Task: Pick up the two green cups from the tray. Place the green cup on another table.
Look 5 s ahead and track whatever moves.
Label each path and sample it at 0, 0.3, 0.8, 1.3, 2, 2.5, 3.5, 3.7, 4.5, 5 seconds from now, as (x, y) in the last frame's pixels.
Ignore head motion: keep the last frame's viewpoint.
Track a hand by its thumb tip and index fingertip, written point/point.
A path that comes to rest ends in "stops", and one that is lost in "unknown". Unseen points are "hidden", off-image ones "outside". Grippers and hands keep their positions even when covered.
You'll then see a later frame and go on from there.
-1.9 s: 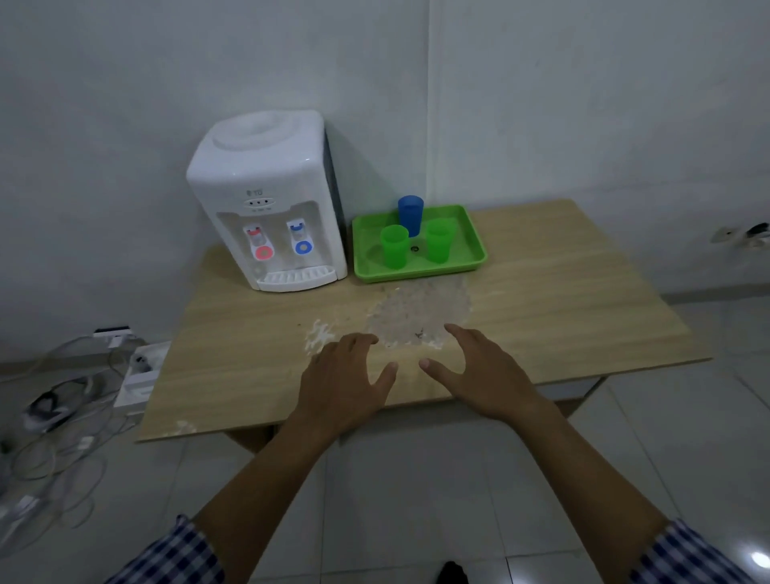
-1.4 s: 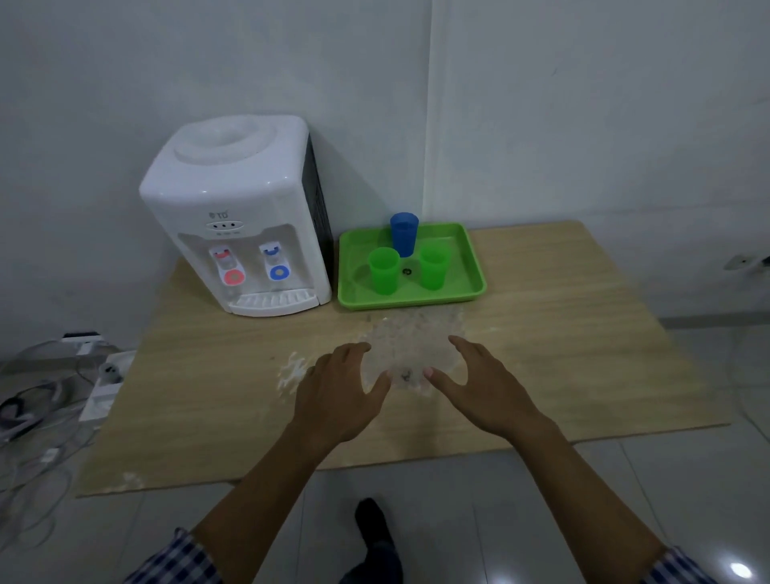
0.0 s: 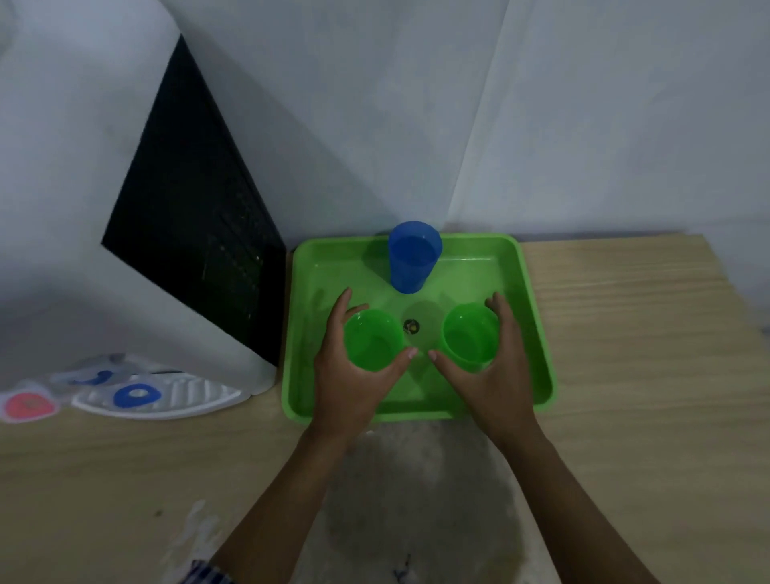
green plastic cup: (374, 341) (374, 341) (373, 339) (376, 376) outside outside hidden hidden hidden hidden
green plastic cup: (470, 336) (470, 336) (475, 332) (526, 387) outside hidden hidden hidden hidden hidden
left hand: (415, 353)/(349, 290) (422, 354)/(355, 285) (410, 346)/(357, 288) (427, 402)/(377, 312) outside unknown
right hand: (428, 355)/(494, 296) (430, 345)/(483, 292) (435, 337)/(484, 292) (469, 392)/(544, 330) outside unknown

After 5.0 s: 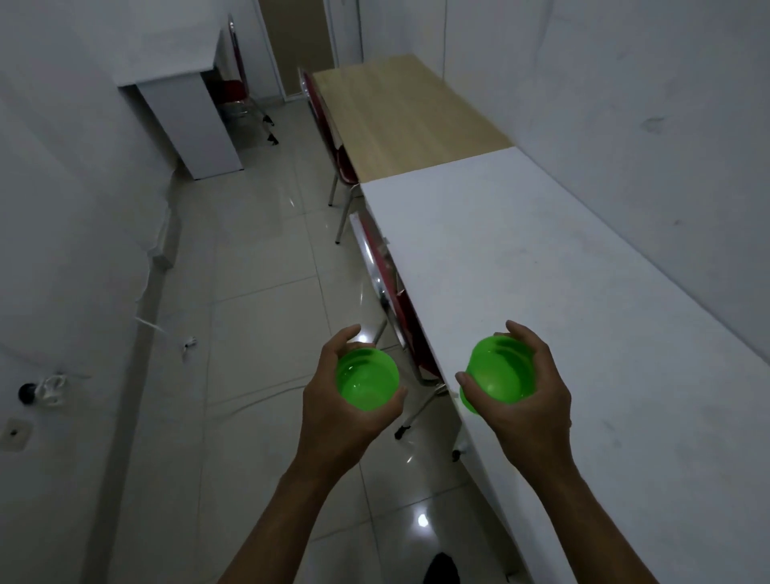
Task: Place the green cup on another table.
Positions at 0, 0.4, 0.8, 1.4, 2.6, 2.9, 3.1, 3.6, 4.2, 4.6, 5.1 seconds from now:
green plastic cup: (367, 379) (406, 314) (421, 249) (444, 223) (456, 227) (458, 232) (459, 229) (463, 221) (415, 188) (313, 179) (254, 167)
green plastic cup: (499, 372) (526, 338) (522, 288) (514, 252) stops
left hand: (405, 396)/(363, 331) (444, 331)/(408, 274) (447, 264)/(425, 218) (465, 232)/(445, 199) (474, 235)/(452, 206) (475, 234)/(453, 204) (478, 234)/(454, 201) (471, 188)/(452, 178) (380, 159)/(381, 155) (281, 187)/(269, 168) (232, 185)/(221, 171)
right hand: (459, 384)/(505, 326) (488, 334)/(534, 289) (482, 269)/(523, 235) (484, 232)/(518, 211) (468, 258)/(487, 230) (443, 254)/(473, 215) (441, 253)/(470, 209) (441, 231)/(467, 200) (387, 199)/(412, 171) (292, 188)/(323, 155) (232, 178)/(257, 149)

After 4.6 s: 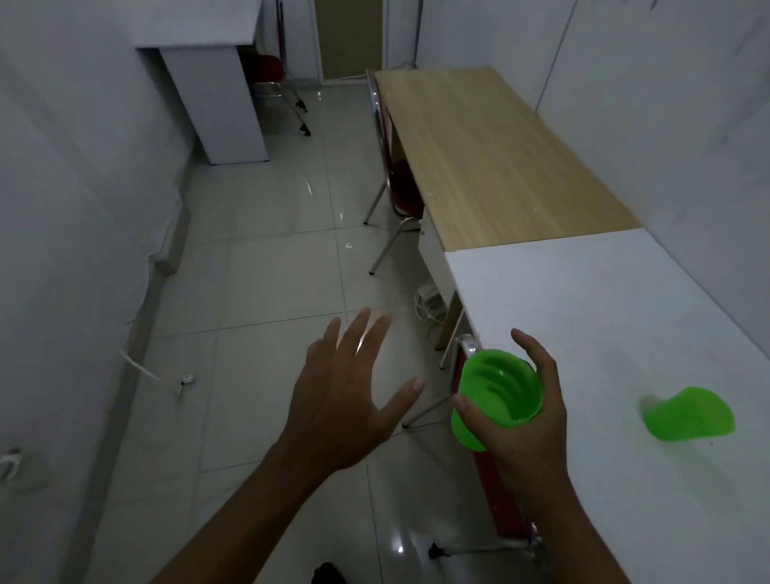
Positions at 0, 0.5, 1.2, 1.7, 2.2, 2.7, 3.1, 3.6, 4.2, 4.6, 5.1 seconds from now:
green plastic cup: (496, 394) (395, 332) (410, 216) (404, 170) (422, 130) (457, 119) (465, 130) (460, 130) (457, 125) stops
left hand: (420, 380)/(386, 313) (316, 331)/(293, 281) (355, 199)/(334, 177) (351, 139)/(338, 128) (376, 98)/(371, 90) (429, 100)/(423, 92) (438, 124)/(429, 115) (441, 126)/(431, 114) (441, 127)/(431, 115) (441, 129)/(431, 117) (432, 130)/(427, 122)
right hand: (457, 411)/(508, 332) (325, 332)/(369, 276) (375, 181)/(402, 155) (367, 128)/(394, 113) (386, 88)/(411, 76) (433, 82)/(460, 69) (443, 97)/(462, 90) (441, 102)/(458, 94) (439, 97)/(457, 92) (438, 100)/(458, 92) (445, 118)/(455, 114)

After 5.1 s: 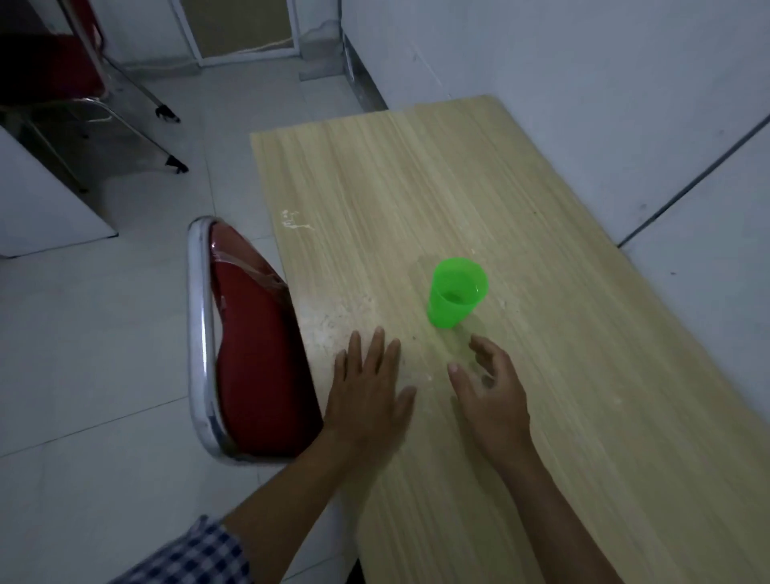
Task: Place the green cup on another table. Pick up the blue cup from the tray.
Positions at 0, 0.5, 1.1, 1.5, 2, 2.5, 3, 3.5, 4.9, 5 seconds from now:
left hand: (414, 385)/(394, 338) outside unknown
right hand: (450, 366)/(470, 337) (297, 558)/(300, 524) outside unknown

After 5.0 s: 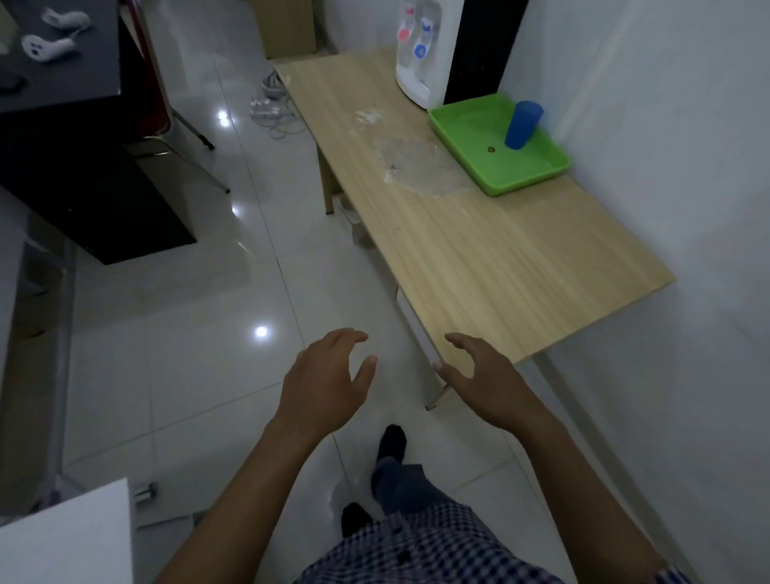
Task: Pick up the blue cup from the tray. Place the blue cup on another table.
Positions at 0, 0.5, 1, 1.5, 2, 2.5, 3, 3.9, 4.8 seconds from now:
blue plastic cup: (523, 124) (523, 124) (523, 124) (523, 124) (523, 124) (527, 122) (528, 122) (515, 127) (461, 287)
left hand: (373, 356)/(364, 333) (354, 237)/(351, 226) (412, 153)/(414, 146) (425, 150)/(429, 149) (427, 163)/(439, 151) (427, 167)/(438, 154) (427, 167)/(438, 154) (424, 166)/(436, 156) (457, 239)/(493, 233)
right hand: (435, 359)/(448, 331) (414, 244)/(427, 235) (453, 160)/(467, 156) (467, 123)/(487, 122) (483, 122)/(511, 126) (506, 113)/(537, 121) (509, 106)/(539, 116) (495, 110)/(533, 111) (457, 240)/(500, 286)

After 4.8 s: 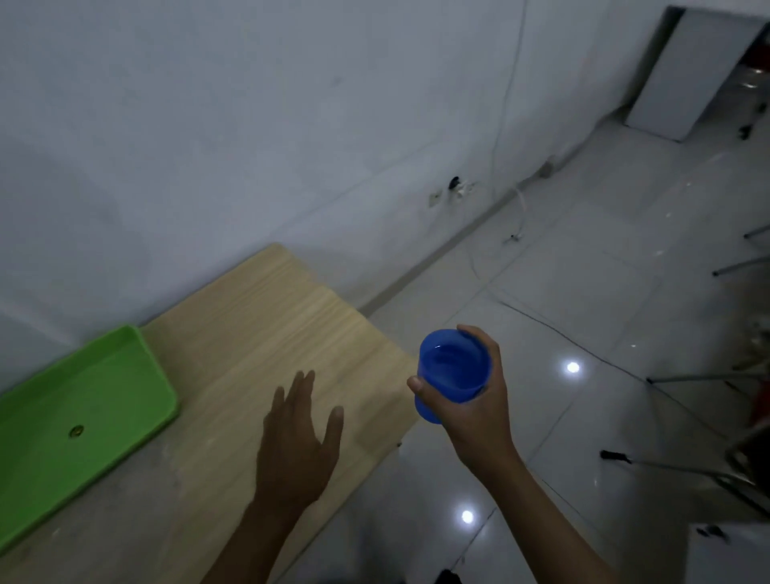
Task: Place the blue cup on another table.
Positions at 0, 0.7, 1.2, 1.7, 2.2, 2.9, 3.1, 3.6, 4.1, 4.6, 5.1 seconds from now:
blue plastic cup: (452, 370) (664, 351) (700, 289) outside outside outside outside outside outside outside outside
left hand: (339, 409)/(310, 373) (562, 321)/(539, 280) (594, 263)/(578, 235) (688, 208)/(665, 189) (755, 166)/(730, 153) outside/(748, 95) outside/(760, 83) outside outside outside outside
right hand: (406, 384)/(454, 328) (620, 343)/(677, 315) (654, 283)/(715, 257) (743, 218)/outside outside outside outside outside outside outside outside

